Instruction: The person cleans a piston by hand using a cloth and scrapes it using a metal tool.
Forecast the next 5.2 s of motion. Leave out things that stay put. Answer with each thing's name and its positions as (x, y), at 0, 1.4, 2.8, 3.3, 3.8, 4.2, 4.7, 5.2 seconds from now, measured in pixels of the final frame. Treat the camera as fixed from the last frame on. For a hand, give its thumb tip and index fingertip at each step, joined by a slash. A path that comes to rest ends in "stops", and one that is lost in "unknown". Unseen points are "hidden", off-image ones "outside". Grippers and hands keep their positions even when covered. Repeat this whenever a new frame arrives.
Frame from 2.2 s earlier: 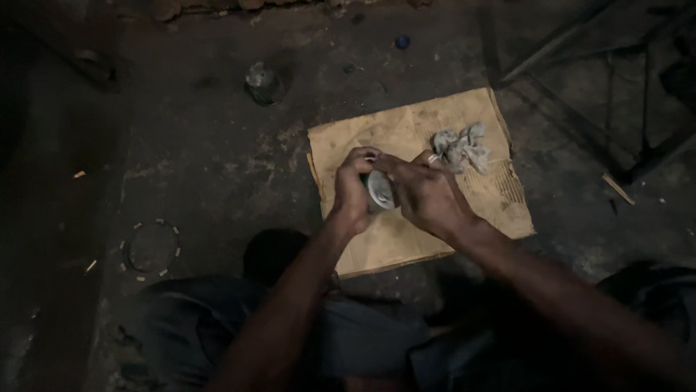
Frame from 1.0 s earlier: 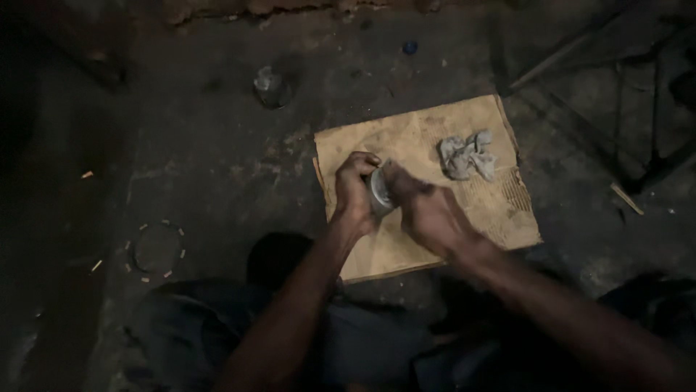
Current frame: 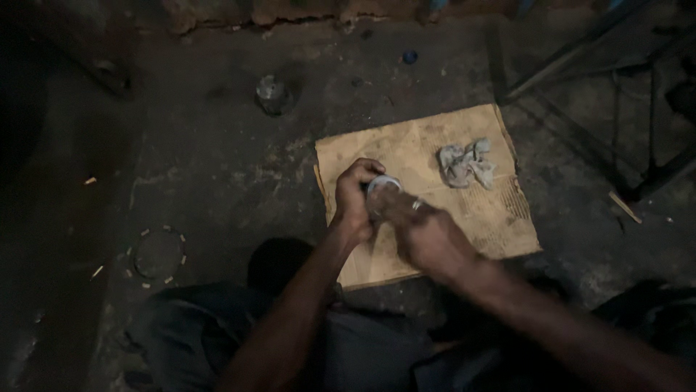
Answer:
blue sandpaper piece: hidden hidden (401, 173) (383, 188) (370, 219) (388, 182) (370, 221) (372, 218)
left hand: (371, 175)/(379, 170) (369, 172)/(383, 171) (377, 172)/(384, 176) (377, 171)/(391, 175) stops
right hand: (409, 225)/(378, 194) (424, 182)/(406, 172) (420, 199)/(394, 183) (406, 215)/(389, 209) (403, 230)/(387, 223) (410, 215)/(399, 206) (395, 225)/(389, 225) (400, 226)/(389, 219)

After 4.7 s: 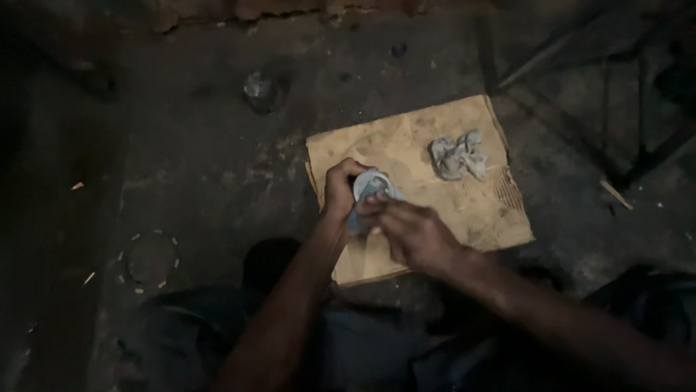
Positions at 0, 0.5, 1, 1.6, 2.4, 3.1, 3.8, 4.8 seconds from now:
blue sandpaper piece: (360, 218) (362, 215) (373, 185) (364, 218) (377, 190) (380, 187) (383, 183) (378, 188)
left hand: (361, 164)/(377, 170) (361, 167)/(380, 172) (358, 166)/(374, 168) (355, 167)/(372, 169) (356, 165)/(374, 168) (353, 159)/(366, 161) (361, 152)/(388, 167) (363, 162)/(370, 168)
right hand: (385, 221)/(378, 221) (391, 222)/(380, 215) (402, 206)/(392, 195) (390, 223)/(379, 210) (393, 212)/(388, 198) (417, 167)/(414, 163) (391, 186)/(383, 173) (394, 204)/(374, 189)

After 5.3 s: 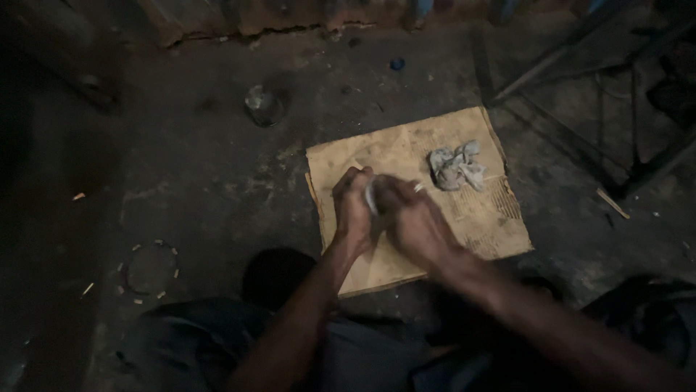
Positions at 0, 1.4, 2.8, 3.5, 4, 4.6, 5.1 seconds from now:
blue sandpaper piece: (382, 194) (388, 199) (390, 195) (389, 200) (388, 195) (388, 198) (363, 219)
left hand: (367, 180)/(369, 187) (366, 173)/(373, 181) (365, 178)/(371, 185) (366, 176)/(372, 183) (362, 174)/(370, 180) (359, 170)/(378, 182) (371, 168)/(386, 180)
right hand: (402, 215)/(375, 185) (398, 254)/(381, 211) (397, 243)/(392, 206) (398, 245)/(390, 220) (399, 243)/(398, 228) (408, 220)/(383, 204) (398, 240)/(371, 218)

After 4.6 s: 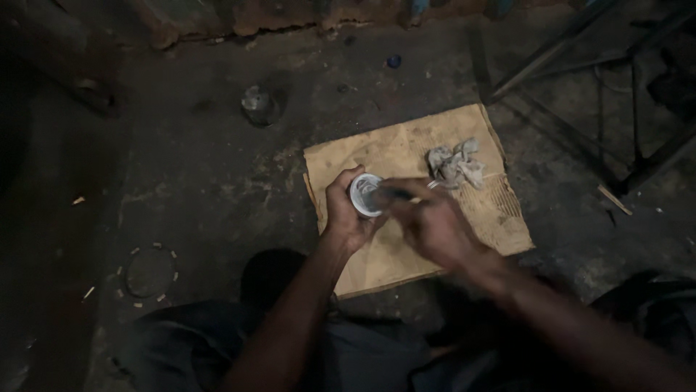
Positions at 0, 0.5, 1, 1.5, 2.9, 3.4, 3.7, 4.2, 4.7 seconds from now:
metal piston: (368, 195) (375, 197) (371, 193) (376, 195) (374, 191) (383, 206) (379, 209) (358, 192) (364, 194)
blue sandpaper piece: (385, 196) (360, 218) (375, 183) (382, 176) hidden (407, 232) (407, 232) (396, 232) (389, 189)
crumpled grey cloth: (455, 164) (455, 164) (455, 164) (455, 164) (357, 210) (379, 169) (394, 183) (472, 181) (472, 181)
left hand: (356, 168)/(374, 180) (367, 165)/(383, 178) (358, 171)/(380, 177) (360, 169)/(382, 174) (367, 160)/(391, 170) (366, 155)/(401, 171) (370, 171)/(393, 175) (339, 156)/(366, 171) (351, 160)/(367, 171)
right hand: (405, 218)/(380, 201) (396, 238)/(368, 216) (394, 203)/(379, 196) (412, 193)/(388, 169) (392, 213)/(376, 197) (394, 182)/(386, 168) (411, 178)/(404, 170) (405, 245)/(394, 217) (375, 195)/(380, 187)

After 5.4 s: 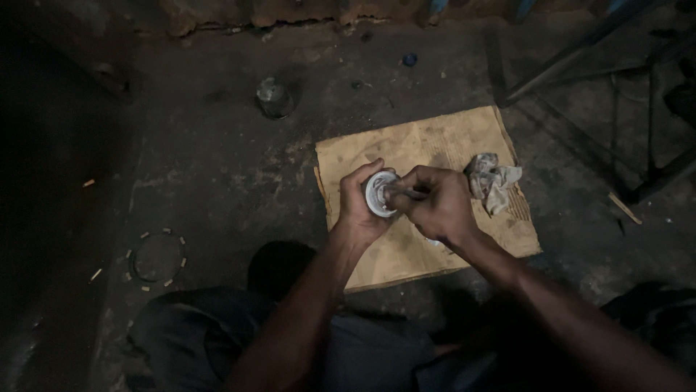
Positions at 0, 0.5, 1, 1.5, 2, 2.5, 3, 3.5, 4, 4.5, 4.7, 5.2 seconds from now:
metal piston: (382, 193) (383, 195) (383, 196) (386, 198) (381, 200) (379, 197) (385, 203) (387, 205) (388, 213) (388, 212) (387, 211) (396, 217)
blue sandpaper piece: (405, 193) (407, 193) (403, 196) (410, 191) (430, 176) (414, 186) (399, 197) (398, 202) (393, 196) (389, 195) (390, 206) (394, 192)
left hand: (376, 161)/(390, 172) (376, 165)/(389, 174) (375, 169)/(388, 178) (377, 173)/(388, 179) (374, 165)/(391, 176) (364, 163)/(392, 174) (379, 167)/(391, 183) (377, 166)/(401, 185) (372, 153)/(403, 191) (375, 152)/(410, 179) (371, 155)/(409, 180) (378, 162)/(417, 189)
right hand: (391, 197)/(396, 191) (393, 195)/(398, 187) (392, 197)/(399, 194) (397, 190)/(402, 189) (416, 166)/(420, 169) (407, 178)/(420, 150) (384, 199)/(397, 188) (382, 211)/(389, 186) (380, 206)/(391, 186) (377, 202)/(388, 185) (377, 220)/(385, 192) (381, 200)/(399, 191)

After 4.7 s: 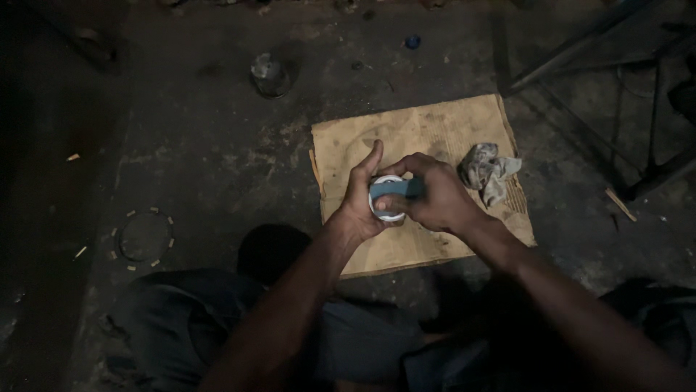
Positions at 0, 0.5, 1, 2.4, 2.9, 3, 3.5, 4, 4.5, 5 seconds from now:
blue sandpaper piece: (394, 194) (397, 180) (396, 180) (403, 192) (400, 200) hidden hidden hidden hidden (424, 187)
left hand: (374, 140)/(413, 168) (381, 148)/(420, 178) (380, 141)/(410, 176) (362, 143)/(397, 172) (370, 144)/(392, 175) (370, 149)/(387, 175) (382, 152)/(394, 166) (389, 157)/(405, 165) (406, 178)/(411, 172) (371, 153)/(390, 166)
right hand: (378, 208)/(388, 179) (383, 187)/(401, 179) (382, 186)/(392, 173) (388, 200)/(393, 186) (397, 207)/(394, 200) (400, 188)/(400, 182) (406, 185)/(405, 175) (415, 188)/(406, 179) (402, 200)/(393, 195) (430, 192)/(430, 179)

